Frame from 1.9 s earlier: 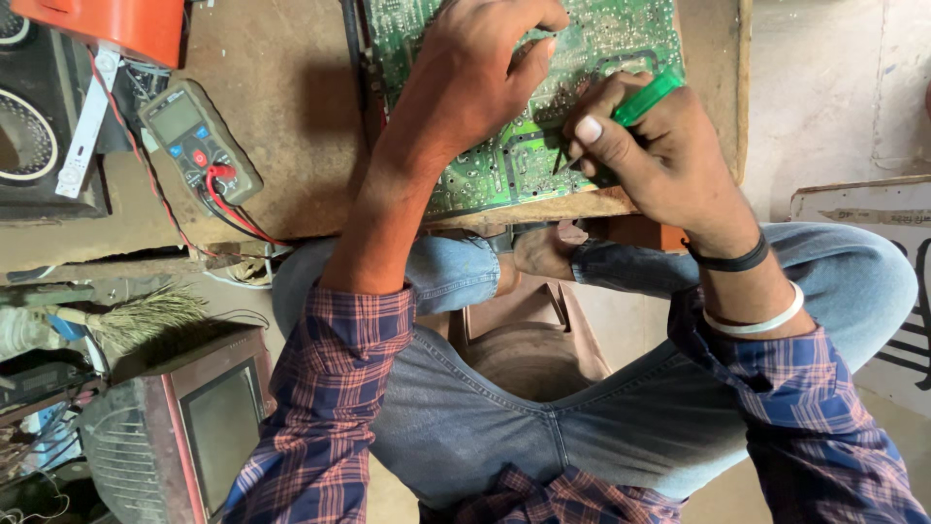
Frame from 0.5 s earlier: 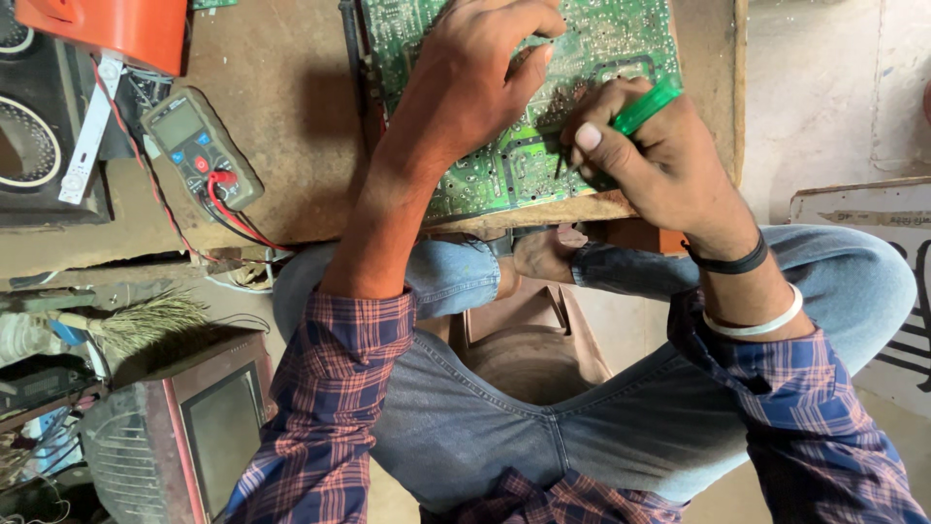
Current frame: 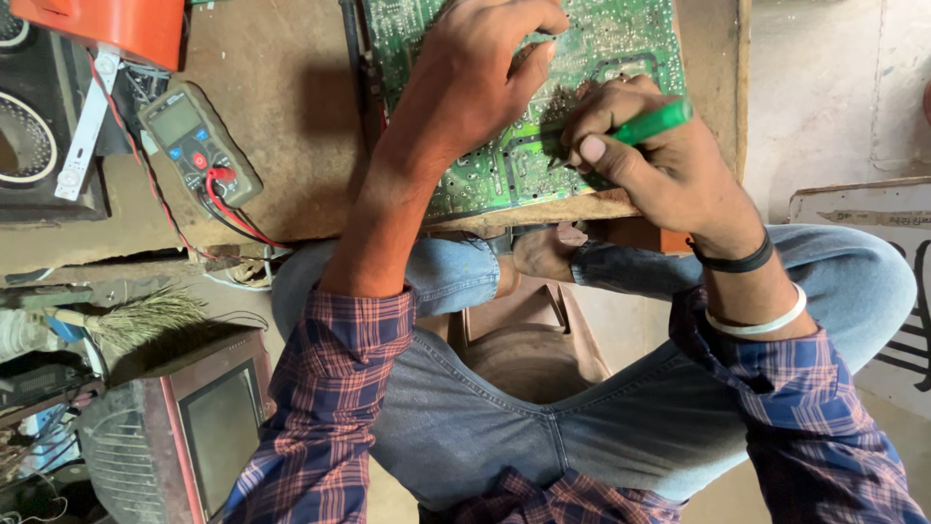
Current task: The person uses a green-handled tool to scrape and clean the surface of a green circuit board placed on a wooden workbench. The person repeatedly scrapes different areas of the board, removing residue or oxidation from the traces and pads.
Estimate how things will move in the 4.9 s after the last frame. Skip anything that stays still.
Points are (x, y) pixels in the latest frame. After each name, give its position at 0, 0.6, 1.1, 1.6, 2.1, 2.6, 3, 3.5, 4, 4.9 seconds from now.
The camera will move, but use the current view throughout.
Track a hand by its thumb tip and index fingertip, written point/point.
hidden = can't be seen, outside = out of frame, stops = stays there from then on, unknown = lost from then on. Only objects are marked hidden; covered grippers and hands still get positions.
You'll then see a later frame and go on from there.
right hand: (588, 146)/(590, 159) (599, 150)/(590, 166) (597, 145)/(593, 165) (598, 147)/(595, 163) (597, 146)/(595, 166) (595, 147)/(590, 169) (591, 146)/(588, 169) (594, 143)/(594, 171) (584, 140)/(589, 166) (600, 130)/(599, 156)

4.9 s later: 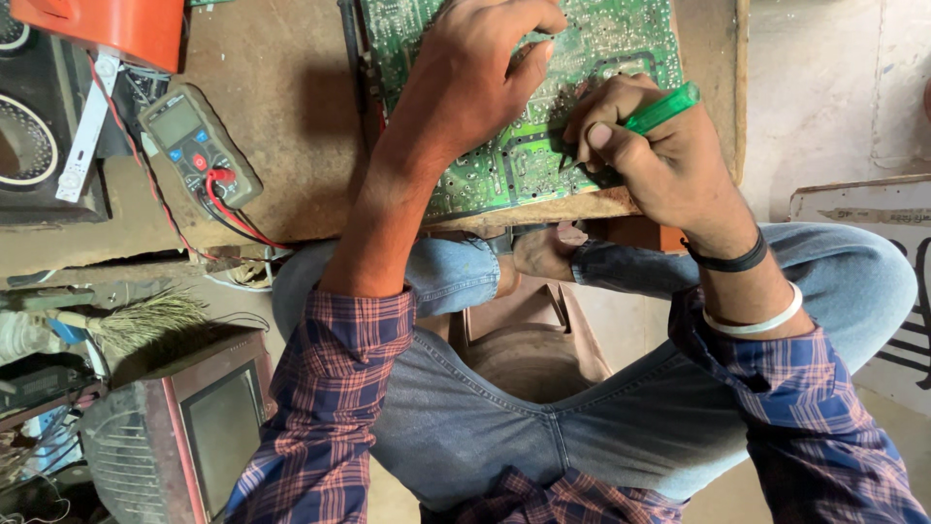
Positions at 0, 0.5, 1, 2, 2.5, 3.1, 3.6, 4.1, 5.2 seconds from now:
right hand: (597, 130)/(596, 156) (594, 137)/(597, 163) (594, 136)/(598, 163) (593, 133)/(602, 166) (589, 129)/(599, 162) (587, 114)/(591, 144) (585, 125)/(595, 148) (587, 123)/(597, 151) (588, 115)/(596, 144)

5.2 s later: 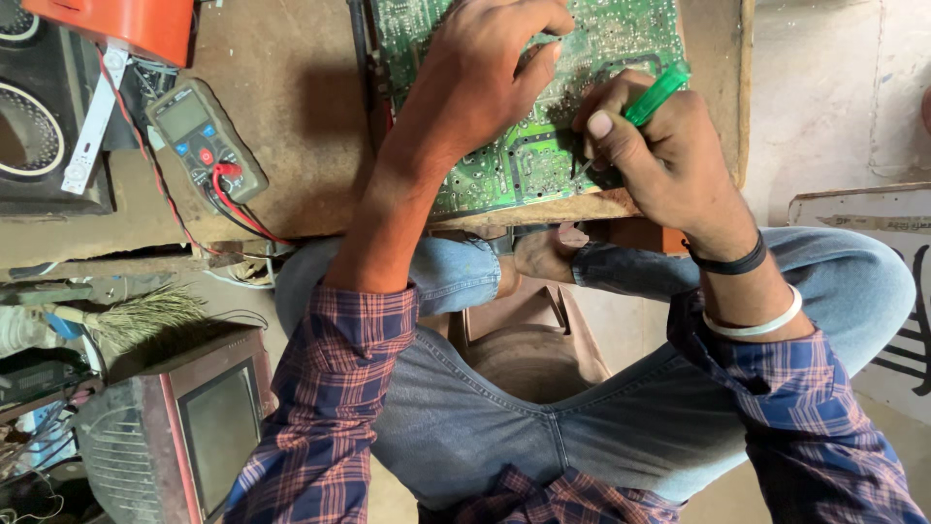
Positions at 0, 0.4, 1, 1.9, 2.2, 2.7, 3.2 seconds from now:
green-handled scraping tool: (639, 112) (630, 122) (627, 125) (623, 130) (625, 135) (622, 140) (620, 143)
right hand: (595, 117)/(602, 146) (590, 128)/(599, 148) (588, 127)/(597, 152) (582, 140)/(592, 156) (580, 144)/(592, 158) (574, 157)/(585, 169) (578, 159)/(586, 169)

